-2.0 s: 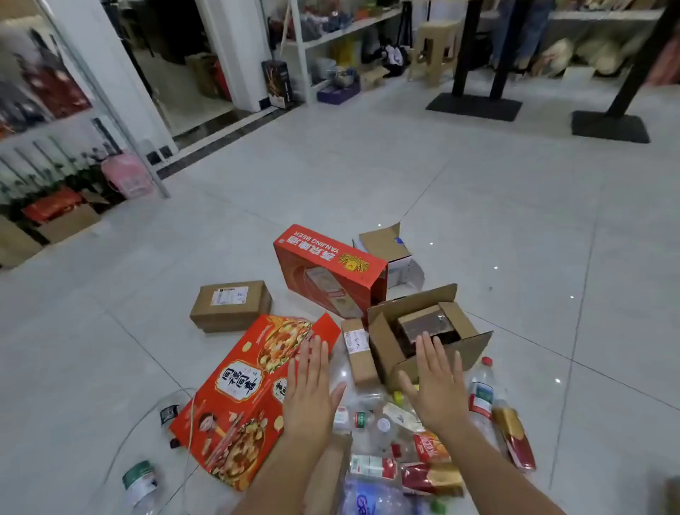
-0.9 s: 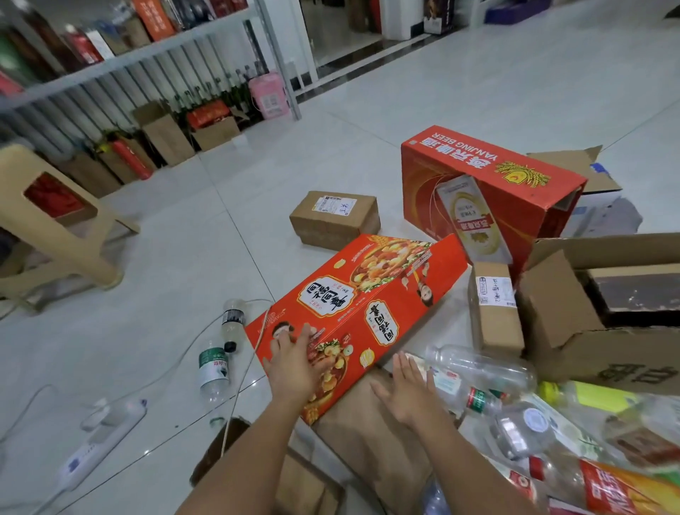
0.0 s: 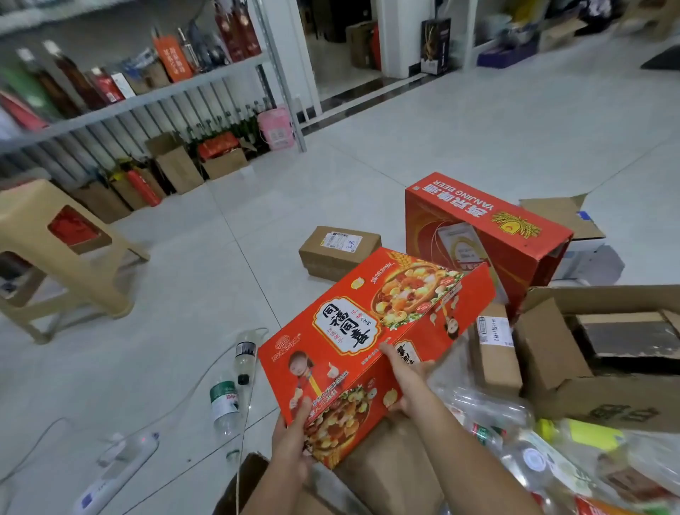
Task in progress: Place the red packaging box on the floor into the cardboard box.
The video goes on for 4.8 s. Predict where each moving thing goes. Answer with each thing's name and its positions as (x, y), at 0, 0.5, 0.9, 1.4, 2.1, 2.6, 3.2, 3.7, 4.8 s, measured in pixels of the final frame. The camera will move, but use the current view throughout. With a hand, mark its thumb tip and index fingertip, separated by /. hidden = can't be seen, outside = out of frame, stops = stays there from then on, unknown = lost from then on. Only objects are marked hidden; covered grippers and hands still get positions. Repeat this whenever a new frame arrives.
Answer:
red food gift box: (372, 340) (494, 250) hidden hidden hidden hidden hidden hidden hidden
left hand: (316, 398)/(307, 401) (263, 173)/(224, 231) unknown
right hand: (375, 340)/(426, 359) outside unknown

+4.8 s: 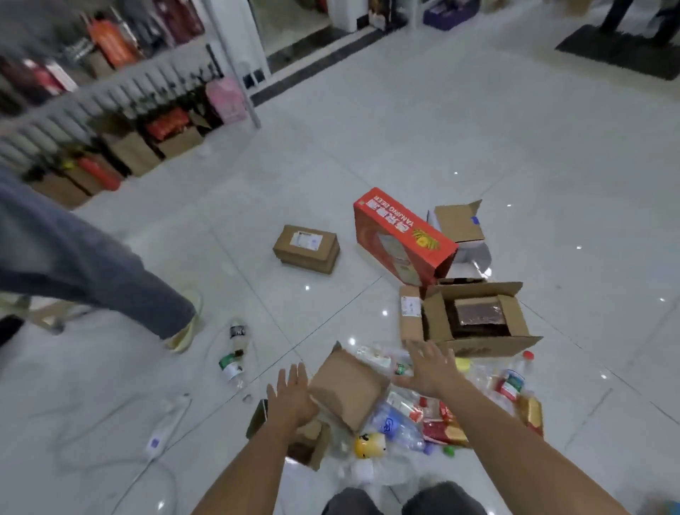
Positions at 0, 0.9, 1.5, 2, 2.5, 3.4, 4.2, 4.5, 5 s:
red Yanjing beer box: (402, 239) (402, 239) (401, 243) (391, 253) (364, 260) outside hidden hidden outside
left hand: (312, 401)/(298, 360) (400, 295)/(399, 267) (371, 307)/(368, 282) (349, 314)/(342, 289) (326, 300)/(301, 284) outside unknown
right hand: (390, 374)/(407, 335) (410, 289)/(427, 267) (425, 257)/(421, 261) (395, 274)/(400, 278) (395, 266)/(402, 261) unknown

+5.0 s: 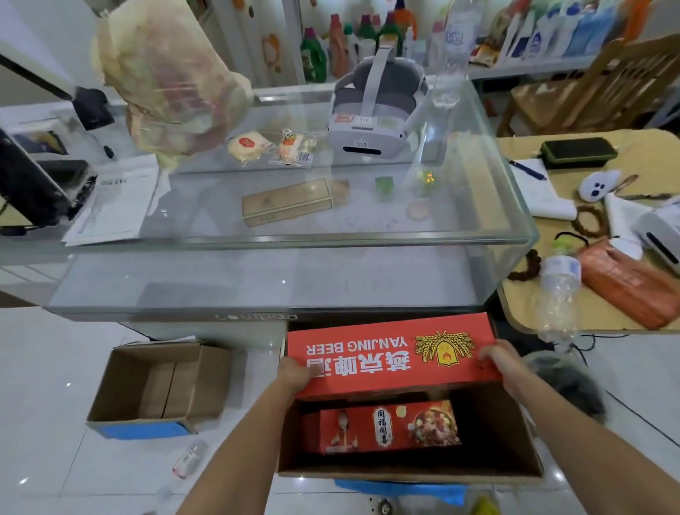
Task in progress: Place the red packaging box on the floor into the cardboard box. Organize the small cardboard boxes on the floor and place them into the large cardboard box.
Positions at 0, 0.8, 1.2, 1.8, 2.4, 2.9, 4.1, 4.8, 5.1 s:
red Yanjing beer box: (391, 356) (415, 377) stops
left hand: (328, 366)/(301, 365) (317, 413)/(289, 364) outside/(109, 514) outside outside outside outside outside outside
right hand: (472, 357)/(482, 349) (351, 394)/(349, 346) (194, 495)/(182, 436) outside outside outside outside outside outside

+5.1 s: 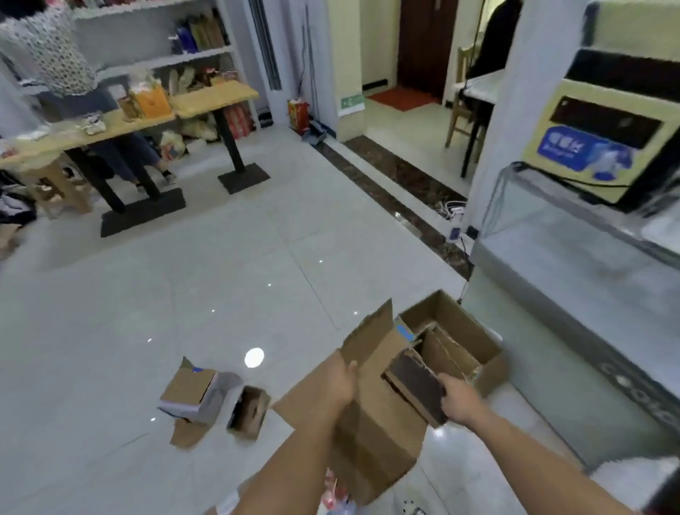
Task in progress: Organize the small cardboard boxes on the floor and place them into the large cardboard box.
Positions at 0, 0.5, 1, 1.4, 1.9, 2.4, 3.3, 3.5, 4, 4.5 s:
open brown carton with black characters: (361, 409) outside outside outside outside outside outside outside outside outside
small cardboard box with dark brown side: (430, 374) outside outside outside outside outside hidden hidden hidden hidden
left hand: (354, 357)/(348, 364) outside outside outside outside outside outside outside outside outside
right hand: (445, 398)/(436, 395) outside outside outside outside outside outside outside outside outside

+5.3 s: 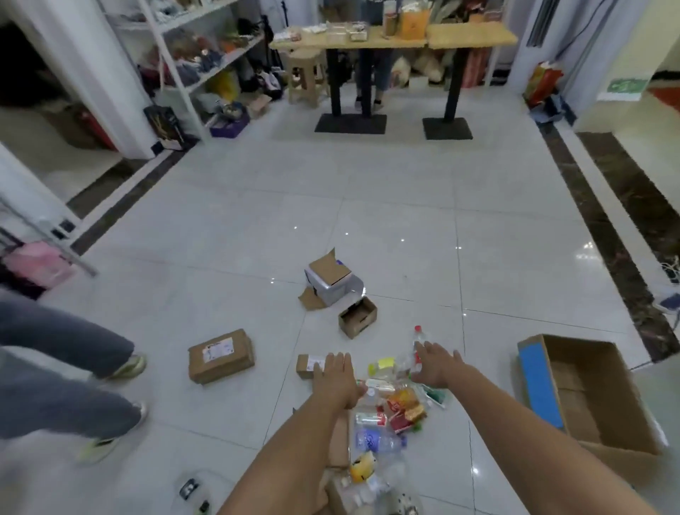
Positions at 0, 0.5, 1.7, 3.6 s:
narrow cardboard box with white label: (313, 366) (313, 366) (317, 356) outside
small open cardboard box with black tape: (358, 316) (358, 316) (358, 315) outside
left hand: (363, 381)/(345, 349) (319, 338)/(307, 312) (318, 363)/(308, 345) outside
right hand: (408, 370)/(416, 339) (380, 305)/(382, 281) (344, 338)/(346, 322) outside

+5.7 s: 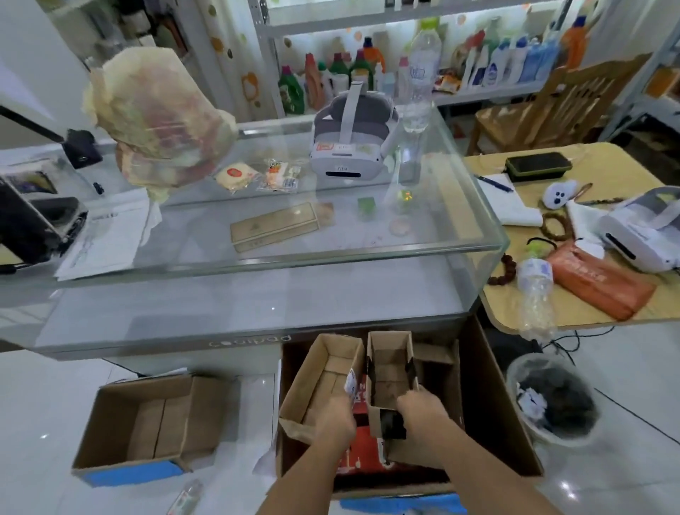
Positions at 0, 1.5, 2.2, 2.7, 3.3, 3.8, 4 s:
left hand: (348, 406)/(347, 398) outside unknown
right hand: (407, 419)/(405, 413) outside/(118, 510) outside outside outside outside outside

